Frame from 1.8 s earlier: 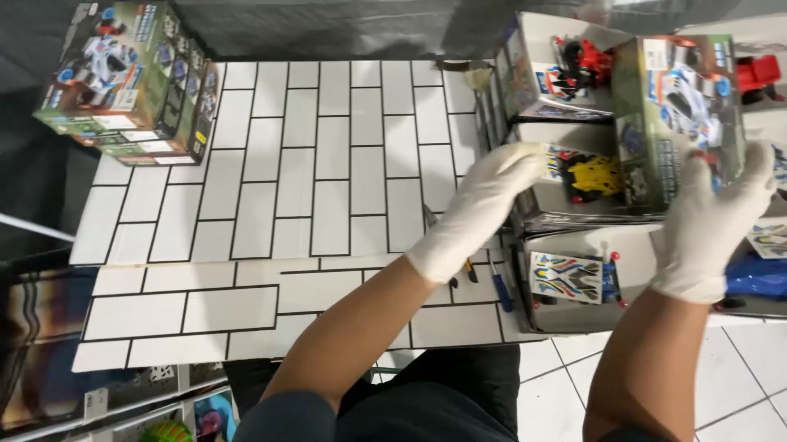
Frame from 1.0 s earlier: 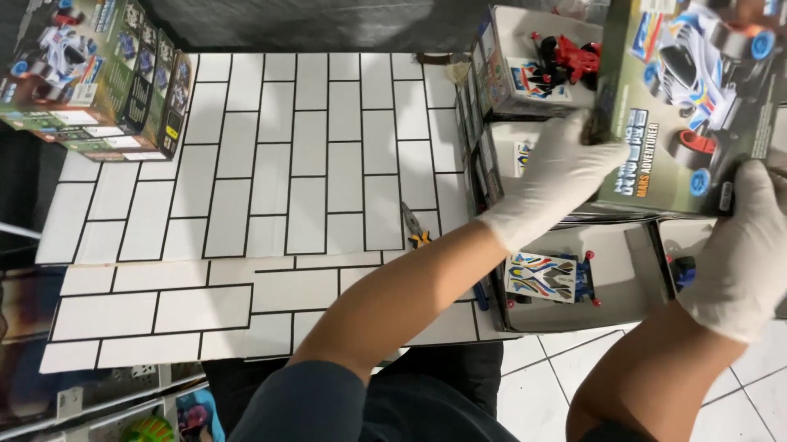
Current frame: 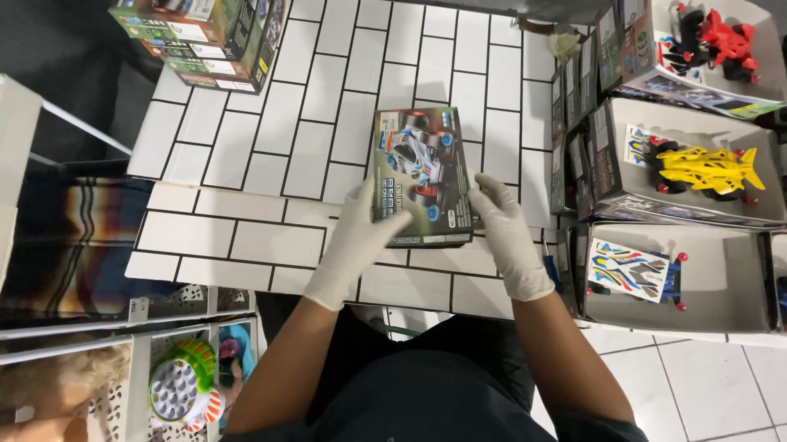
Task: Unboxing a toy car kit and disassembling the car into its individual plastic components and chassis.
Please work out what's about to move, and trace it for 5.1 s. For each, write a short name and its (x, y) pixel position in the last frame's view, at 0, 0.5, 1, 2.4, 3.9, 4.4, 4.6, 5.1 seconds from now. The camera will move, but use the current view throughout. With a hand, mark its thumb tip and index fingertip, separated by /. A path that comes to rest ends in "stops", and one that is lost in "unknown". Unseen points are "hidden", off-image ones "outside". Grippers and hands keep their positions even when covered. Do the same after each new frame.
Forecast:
printed toy car box lid: (422, 172) (348, 144) (337, 175) hidden hidden hidden hidden (366, 184)
grey cardboard box tray: (430, 242) (419, 179) (458, 163) (390, 180) (428, 188) (436, 187) (444, 183) (447, 173)
red toy car body shell: hidden (408, 203) (436, 183) (363, 163) (410, 168) (413, 168) (415, 168) (414, 150)
black toy car chassis: hidden (408, 209) (436, 190) (364, 168) (410, 175) (414, 175) (416, 175) (415, 157)
colourful sticker sheet: hidden (432, 226) (463, 209) (390, 227) (423, 234) (431, 231) (438, 228) (437, 218)
small red roller: hidden (429, 237) hidden (399, 197) (435, 202) (443, 201) (447, 197) (452, 188)
left hand: (420, 217)/(386, 170) (382, 218)/(341, 183) (387, 212)/(373, 221) (363, 231)/(343, 191) (368, 219)/(379, 200) (413, 267)/(390, 207) (424, 259)/(395, 205) (374, 229)/(352, 198)
right hand: (466, 190)/(474, 175) (459, 194)/(480, 163) (504, 180)/(506, 167) (423, 187)/(425, 178) (482, 204)/(483, 201) (486, 196)/(486, 200) (501, 187)/(502, 189) (505, 196)/(505, 173)

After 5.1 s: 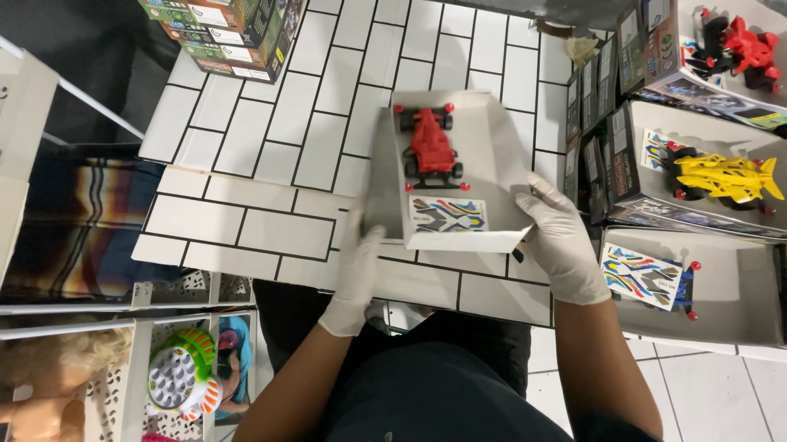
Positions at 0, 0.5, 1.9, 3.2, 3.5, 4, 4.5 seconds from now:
printed toy car box lid: (379, 178) (347, 188) stops
grey cardboard box tray: (460, 172) (447, 189) stops
red toy car body shell: (430, 145) (429, 170) (436, 189) (439, 203) stops
black toy car chassis: (432, 152) (429, 177) (435, 190) (438, 200) (438, 199) (438, 198) (436, 205)
colourful sticker sheet: (449, 215) (436, 232) (443, 249) stops
small red roller: (465, 187) (450, 208) hidden (467, 238) stops
left hand: (386, 222)/(365, 191) (303, 251)/(294, 201) (445, 227)/(443, 205) (446, 243)/(444, 222) (446, 242)/(444, 221) (443, 244)/(444, 218) (437, 237)/(446, 215)
right hand: (518, 196)/(519, 174) (490, 216)/(495, 192) (469, 231)/(469, 227) (461, 175)/(465, 171) (459, 177)/(458, 162) (458, 162)/(461, 156) (424, 160)/(428, 154)

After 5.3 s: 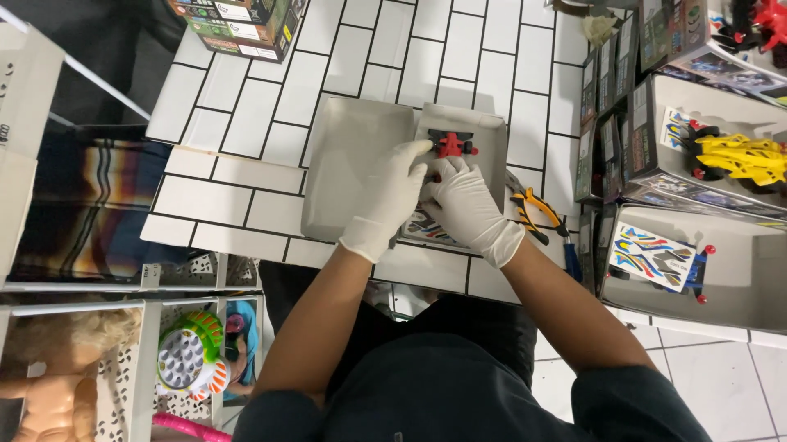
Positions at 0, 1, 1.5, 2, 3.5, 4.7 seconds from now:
red toy car body shell: (451, 150) (459, 169) (464, 168) (468, 152) (476, 197) (476, 197)
black toy car chassis: (450, 145) (458, 166) (464, 173) (458, 159) (440, 162) (452, 185)
AA battery: hidden hidden hidden hidden (446, 163) (454, 189)
left hand: (423, 164)/(431, 143) (447, 162)/(437, 144) (489, 156)/(444, 146) (466, 136)/(451, 121) (461, 148)/(449, 134) (458, 160)/(444, 156)
right hand: (425, 208)/(433, 202) (443, 205)/(450, 158) (469, 191)/(472, 171) (483, 198)/(500, 185) (487, 187)/(486, 167) (460, 184)/(463, 178)

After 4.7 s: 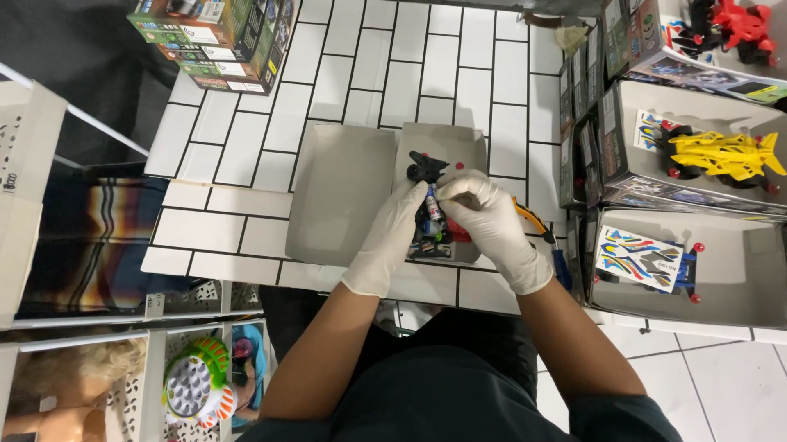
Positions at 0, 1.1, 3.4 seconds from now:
black toy car chassis: (428, 203) (428, 185) (424, 200)
AA battery: (432, 206) (442, 185) hidden
left hand: (429, 179)/(421, 175) (424, 184)/(426, 184) outside
right hand: (438, 201)/(440, 195) (441, 189)/(441, 192) (504, 230)/(499, 221)

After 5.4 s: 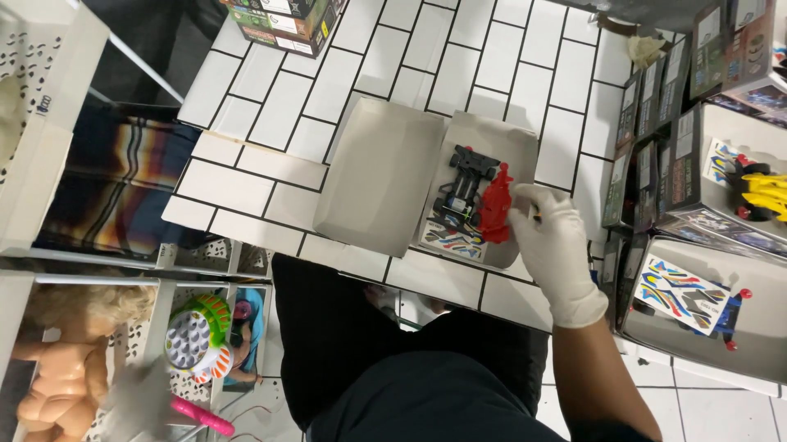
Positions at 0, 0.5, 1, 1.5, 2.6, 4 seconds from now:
red toy car body shell: (496, 204) (510, 202) (534, 182) (498, 189) (518, 181) (584, 174)
black toy car chassis: (465, 190) (474, 182) (487, 168) (487, 168) (487, 168) (481, 192)
red rear spoiler: hidden hidden (526, 217) (497, 222) (503, 208) (495, 238)
left hand: (193, 330)/(209, 345) (464, 201)/(459, 178) (514, 177)/(488, 153) (495, 161)/(502, 151) (513, 161)/(493, 151) (500, 187)/(495, 174)
right hand: (515, 213)/(516, 193) (516, 198)/(531, 186) (534, 186)/(540, 178) (483, 230)/(498, 200) (523, 200)/(528, 191) (496, 178)/(495, 166)

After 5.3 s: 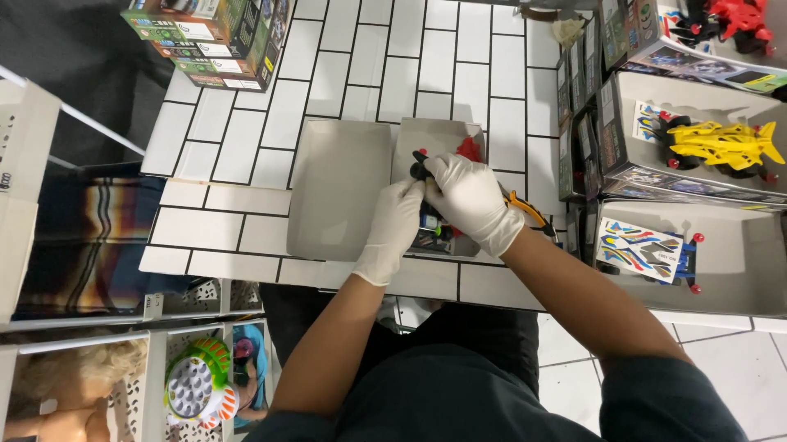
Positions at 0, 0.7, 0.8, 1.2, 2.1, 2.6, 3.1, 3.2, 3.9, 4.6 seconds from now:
black toy car chassis: (427, 196) (417, 187) (411, 185) (415, 180) (422, 177) (420, 176) (417, 178) (420, 179) (376, 190) (342, 196)
left hand: (420, 186)/(428, 186) (408, 165)/(410, 161) (400, 166)/(402, 162) (410, 162)/(410, 157) (422, 157)/(421, 150) (419, 151)/(414, 149) (415, 152)/(411, 146) (422, 155)/(416, 147) (363, 156)/(353, 156) (410, 169)/(402, 155)
right hand: (434, 180)/(437, 178) (443, 158)/(439, 152) (454, 152)/(448, 147) (423, 186)/(422, 155) (429, 164)/(430, 163) (438, 166)/(440, 156) (443, 167)/(442, 148) (437, 162)/(444, 139) (474, 168)/(473, 159) (427, 224)/(419, 207)

